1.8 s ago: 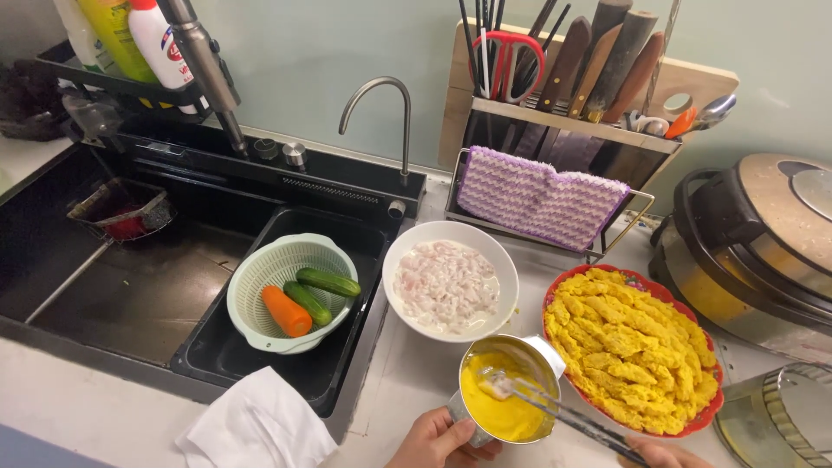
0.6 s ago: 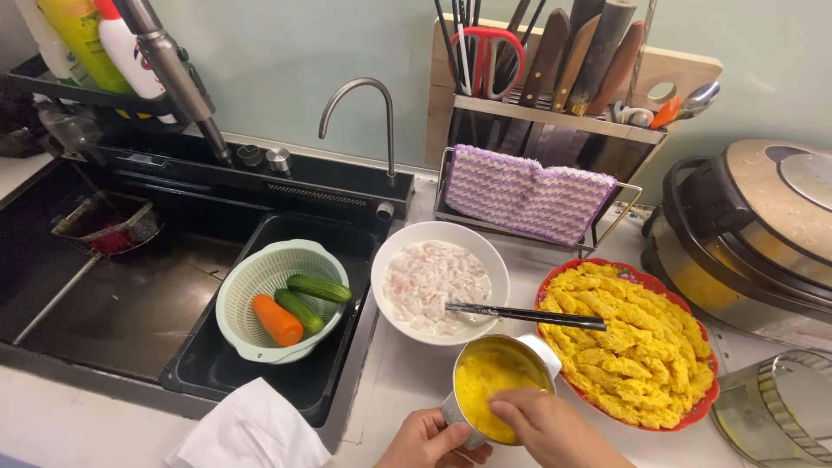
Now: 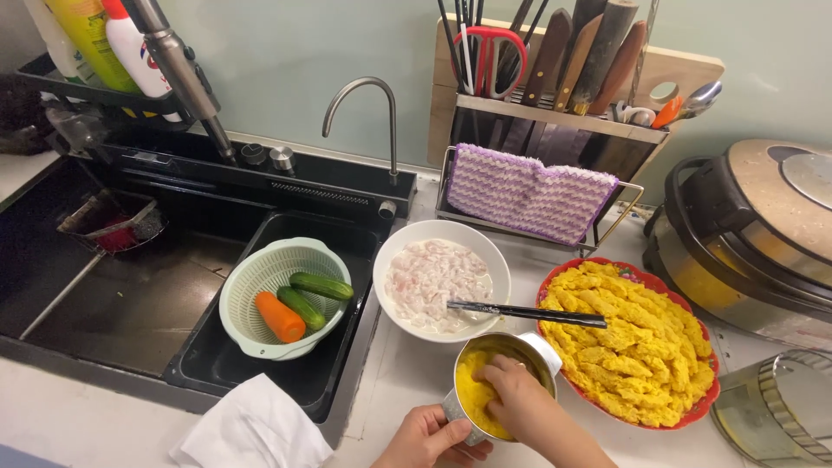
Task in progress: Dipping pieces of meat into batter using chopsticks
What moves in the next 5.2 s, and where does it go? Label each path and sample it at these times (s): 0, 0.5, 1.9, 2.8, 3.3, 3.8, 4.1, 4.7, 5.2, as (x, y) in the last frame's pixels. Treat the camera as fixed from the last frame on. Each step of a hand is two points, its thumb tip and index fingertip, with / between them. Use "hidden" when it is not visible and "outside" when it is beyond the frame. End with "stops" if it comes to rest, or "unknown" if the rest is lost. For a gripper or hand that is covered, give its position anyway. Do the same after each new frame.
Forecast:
pair of black chopsticks: (528, 312) (528, 312) (528, 312) (528, 312) (528, 312) (526, 302) (533, 289) (548, 323) (532, 319)
strip of meat: (494, 389) (500, 392) (493, 387) (495, 371) hidden hidden hidden hidden hidden
right hand: (496, 404)/(477, 379) (491, 407)/(478, 380) (484, 384)/(475, 367) (491, 363)/(477, 351) (556, 374)/(543, 350) (541, 311)/(536, 307) (532, 264)/(516, 281) (557, 303)/(544, 316) (565, 295)/(533, 312)

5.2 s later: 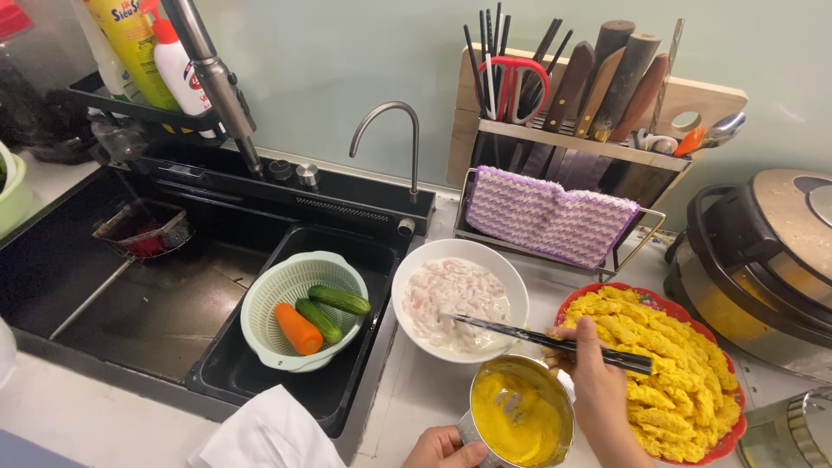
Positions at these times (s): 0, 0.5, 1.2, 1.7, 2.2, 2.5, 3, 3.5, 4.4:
pair of black chopsticks: (551, 342) (538, 343) (589, 333) (660, 423) (647, 449) (603, 362) (545, 329) stops
strip of meat: hidden hidden (476, 309) (514, 369) (523, 414) (519, 414) (519, 414) (518, 415) (506, 419)
left hand: (487, 443)/(487, 454) (485, 443)/(501, 438) (489, 444)/(498, 445) (488, 445)/(497, 444) (491, 445)/(493, 453) (489, 447)/(498, 447) stops
right hand: (585, 319)/(552, 335) (539, 334)/(528, 337) (625, 312)/(589, 329) (705, 412)/(682, 431) (699, 442)/(676, 456) (608, 343)/(589, 359) (528, 386)/(515, 427) (510, 441)/(510, 446) (509, 435)/(499, 421)

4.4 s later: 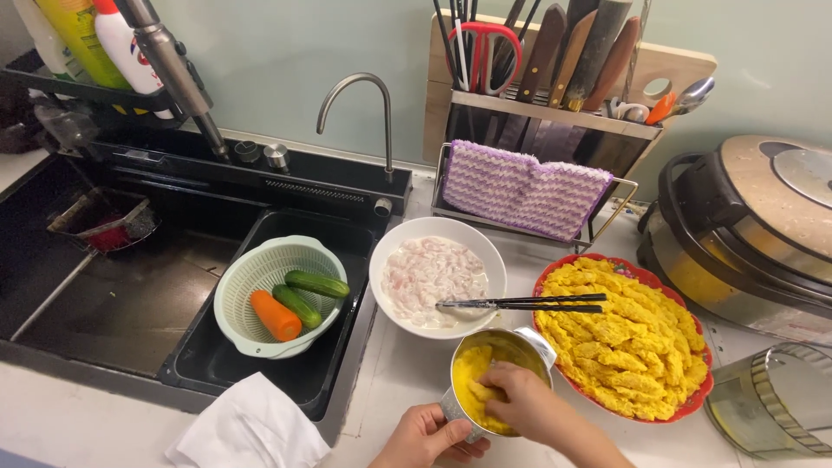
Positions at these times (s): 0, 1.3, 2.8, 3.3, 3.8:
pair of black chopsticks: (523, 303) (523, 303) (523, 303) (523, 303) (530, 286)
strip of meat: (487, 391) (490, 387) (514, 369) hidden hidden
right hand: (490, 406)/(481, 393) (484, 401)/(470, 367) (530, 381)/(510, 345) (606, 359)/(600, 341) (526, 264)/(510, 276)

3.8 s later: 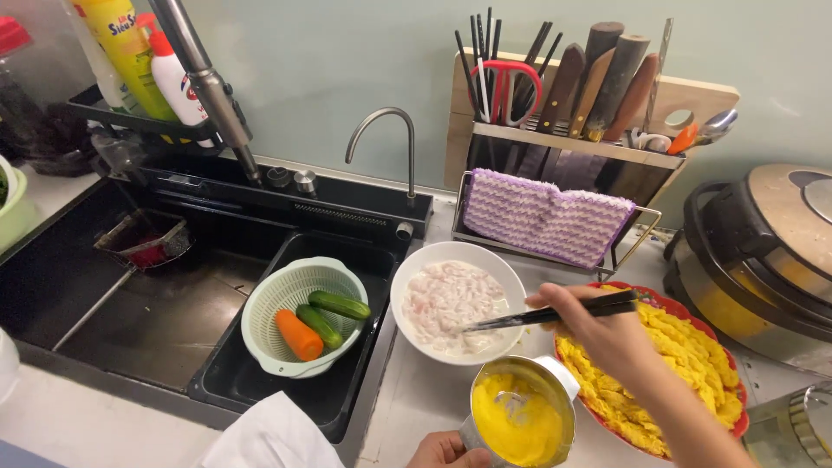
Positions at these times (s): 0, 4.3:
pair of black chopsticks: (549, 313) (593, 312)
right hand: (544, 292)/(529, 303) (634, 285)/(597, 304)

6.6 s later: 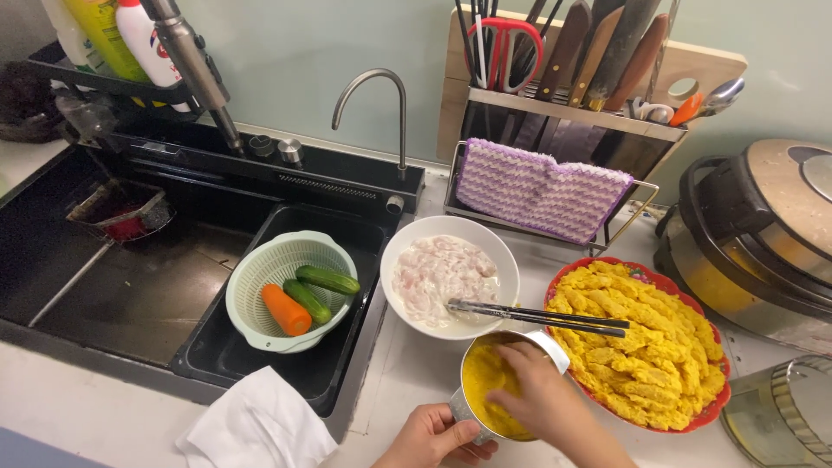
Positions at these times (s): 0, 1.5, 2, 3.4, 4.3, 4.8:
pair of black chopsticks: (538, 316) (538, 316) (538, 316) (538, 316) (542, 298) (530, 303)
strip of meat: (499, 394) (488, 388) (495, 383) (553, 367) hidden hidden
right hand: (492, 396)/(495, 356) (484, 404)/(472, 383) (489, 388)/(478, 357) (569, 378)/(549, 356) (520, 283)/(509, 296) (525, 281)/(507, 290)

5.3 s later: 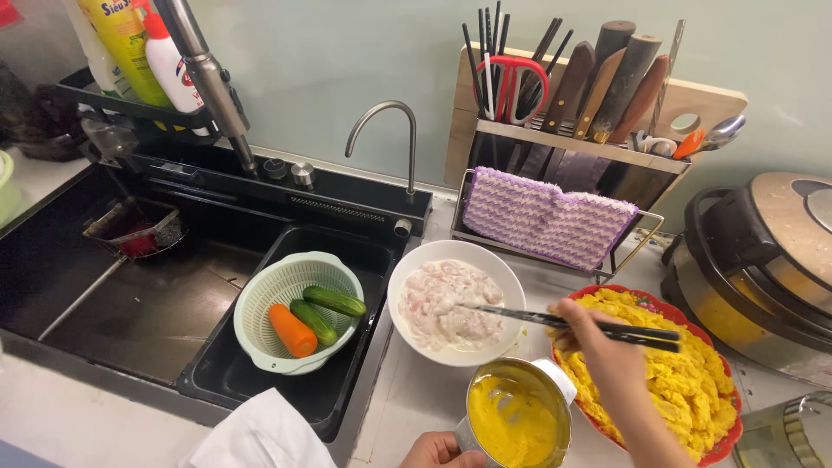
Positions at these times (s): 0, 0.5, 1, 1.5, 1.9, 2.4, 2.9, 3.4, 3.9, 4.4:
pair of black chopsticks: (569, 324) (564, 328) (638, 440) (683, 429) (538, 327) (542, 333) stops
strip of meat: (458, 315) (453, 298) (511, 385) (519, 415) (519, 415) (519, 415) (515, 416) (511, 413) (507, 415) (500, 415)
right hand: (559, 308)/(548, 311) (588, 303)/(554, 320) (678, 429)/(650, 440) (670, 397)/(638, 411) (528, 311)/(522, 320) (493, 451)/(494, 465) (508, 434)/(507, 397) (496, 425)/(496, 378) (493, 425)/(488, 391) (491, 425)/(482, 403)

